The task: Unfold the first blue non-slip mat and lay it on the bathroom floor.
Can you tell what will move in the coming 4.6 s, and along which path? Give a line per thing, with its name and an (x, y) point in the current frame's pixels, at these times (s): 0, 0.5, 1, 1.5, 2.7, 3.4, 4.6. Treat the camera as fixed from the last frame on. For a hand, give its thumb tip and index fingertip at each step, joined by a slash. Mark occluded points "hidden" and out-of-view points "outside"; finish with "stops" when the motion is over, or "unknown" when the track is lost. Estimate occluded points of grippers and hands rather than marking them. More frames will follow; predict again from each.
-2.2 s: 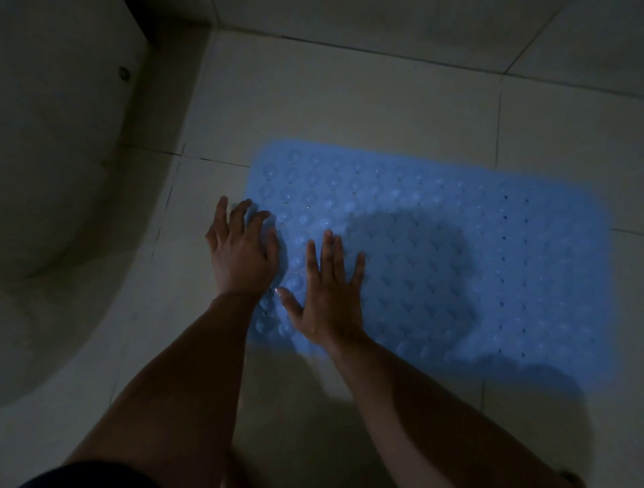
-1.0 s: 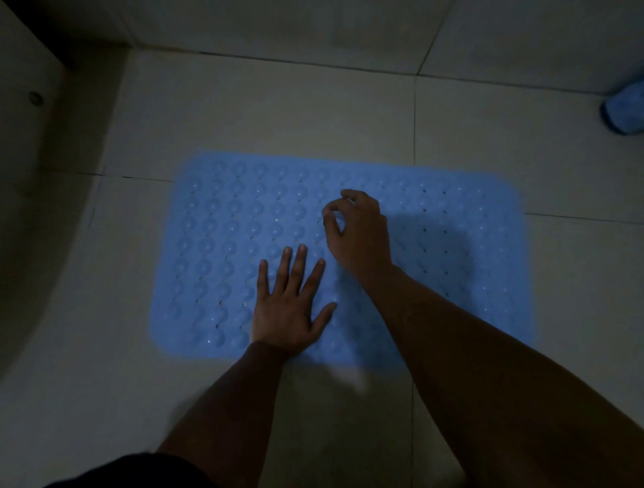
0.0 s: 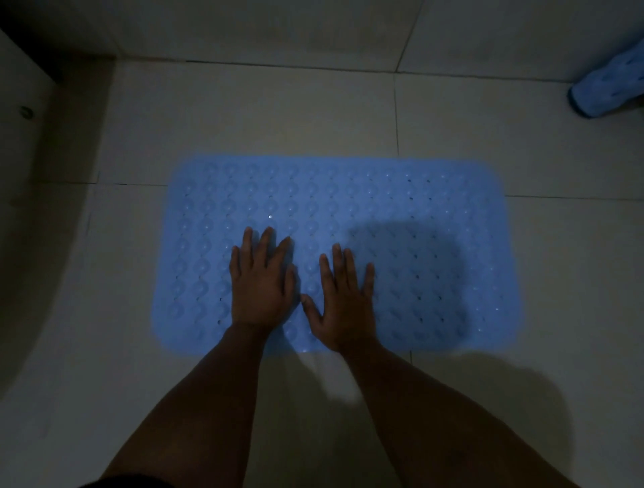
left hand: (290, 266)/(282, 239) (287, 256)/(278, 229) (404, 300)/(399, 262) (425, 313)/(403, 261) (404, 276)/(396, 251) (466, 287)/(465, 260) (465, 274)/(454, 254)
right hand: (307, 295)/(329, 258) (308, 290)/(324, 258) (414, 214)/(405, 214) (437, 229)/(431, 228) (406, 298)/(424, 264) (521, 231)/(506, 228) (472, 290)/(483, 265)

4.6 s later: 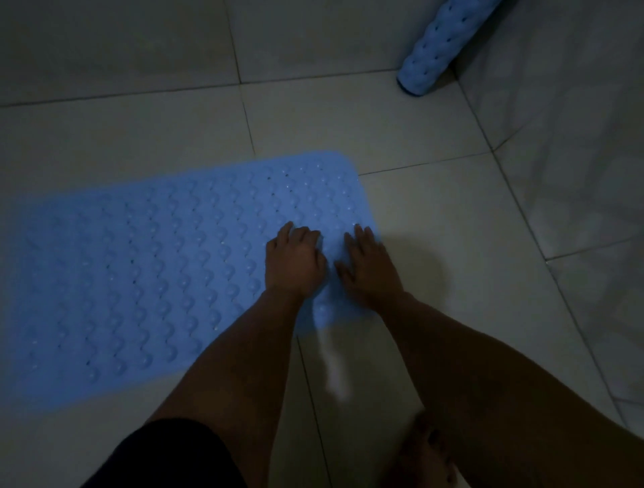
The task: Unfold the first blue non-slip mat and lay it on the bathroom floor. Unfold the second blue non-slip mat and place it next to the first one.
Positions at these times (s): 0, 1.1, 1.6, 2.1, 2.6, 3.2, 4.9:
blue non-slip bath mat: (451, 30) (451, 30) (451, 30) (451, 30) outside outside outside
left hand: (319, 251)/(315, 236) (317, 257)/(313, 240) (329, 218)/(323, 199) (419, 77)/(413, 47) outside outside outside
right hand: (339, 264)/(350, 240) (330, 269)/(349, 239) (355, 206)/(368, 199) (465, 50)/(469, 46) outside outside (200, 56)/outside

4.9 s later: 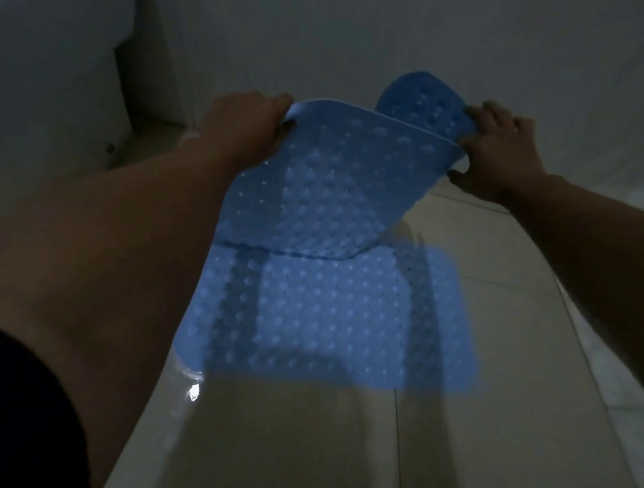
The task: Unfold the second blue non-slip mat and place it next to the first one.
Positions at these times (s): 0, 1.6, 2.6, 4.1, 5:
blue non-slip bath mat: (337, 176) outside outside stops
left hand: (296, 119)/(282, 110) (267, 408)/(248, 381) (308, 437)/(292, 377) (314, 462)/(278, 416) (308, 469)/(276, 422)
right hand: (455, 182)/(463, 148) (400, 397)/(415, 390) (386, 405)/(429, 403) (389, 410)/(427, 403) (389, 430)/(413, 411)

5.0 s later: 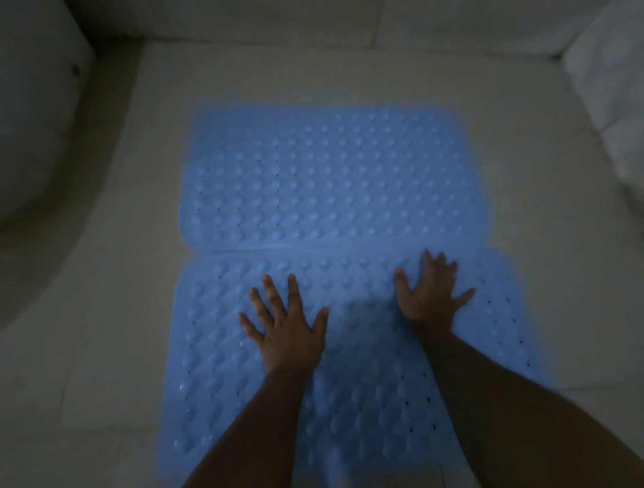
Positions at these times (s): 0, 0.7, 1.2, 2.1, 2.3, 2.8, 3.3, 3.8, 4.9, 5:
left hand: (325, 309)/(289, 279) (325, 325)/(288, 278) (302, 312)/(281, 283) (268, 299)/(233, 254) (265, 291)/(232, 253) (219, 294)/(213, 270) (214, 271)/(208, 249) (217, 275)/(213, 256) (339, 283)/(308, 248) (338, 275)/(309, 247)
right hand: (401, 272)/(427, 257) (366, 305)/(399, 271) (368, 301)/(399, 268) (281, 267)/(286, 243) (283, 264)/(289, 241) (245, 291)/(259, 256) (238, 293)/(264, 257) (240, 271)/(257, 252) (349, 234)/(346, 227) (348, 244)/(347, 232)

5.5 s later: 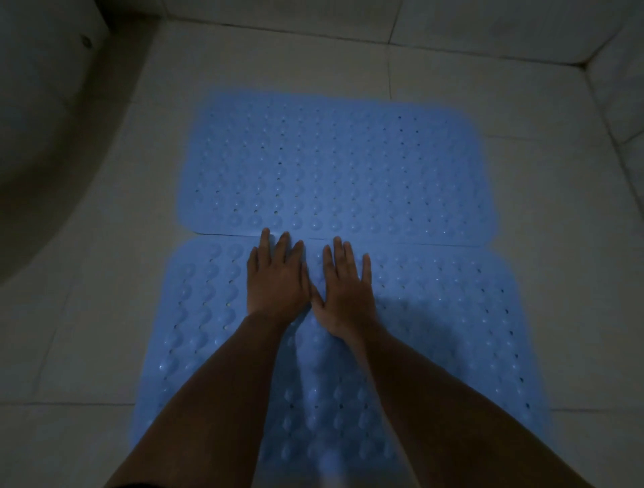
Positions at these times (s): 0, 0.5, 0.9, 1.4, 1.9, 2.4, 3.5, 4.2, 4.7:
left hand: (301, 264)/(295, 244) (299, 254)/(290, 234) (341, 264)/(333, 243) (414, 285)/(388, 246) (415, 272)/(386, 241) (380, 268)/(373, 245) (441, 274)/(426, 247) (487, 298)/(457, 254) (455, 283)/(448, 255)
right hand: (314, 284)/(330, 253) (308, 283)/(329, 250) (376, 241)/(380, 234) (423, 221)/(422, 223) (431, 236)/(428, 236) (389, 289)/(404, 257) (490, 257)/(478, 258) (511, 253)/(506, 258) (458, 296)/(473, 269)

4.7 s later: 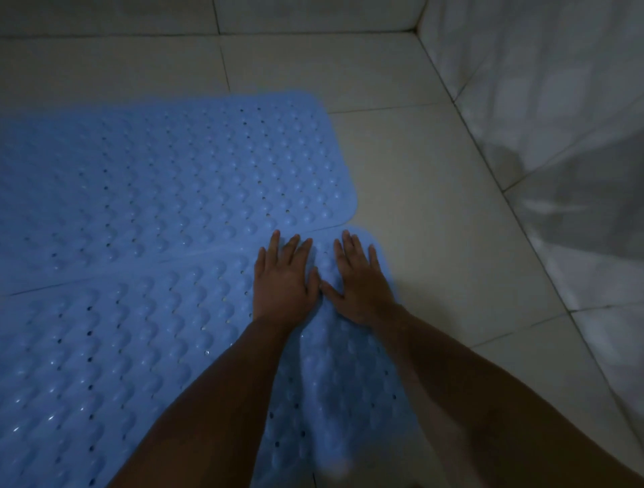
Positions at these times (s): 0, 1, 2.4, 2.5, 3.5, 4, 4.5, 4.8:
left hand: (312, 269)/(304, 243) (304, 265)/(293, 243) (350, 290)/(324, 256) (350, 290)/(326, 255) (229, 294)/(230, 277) (237, 299)/(236, 280) (292, 316)/(280, 278) (305, 320)/(279, 279)
right hand: (322, 280)/(340, 248) (325, 275)/(341, 242) (354, 226)/(358, 232) (355, 227)/(360, 234) (266, 313)/(290, 274) (262, 317)/(287, 272) (284, 267)/(287, 258) (288, 244)/(289, 242)

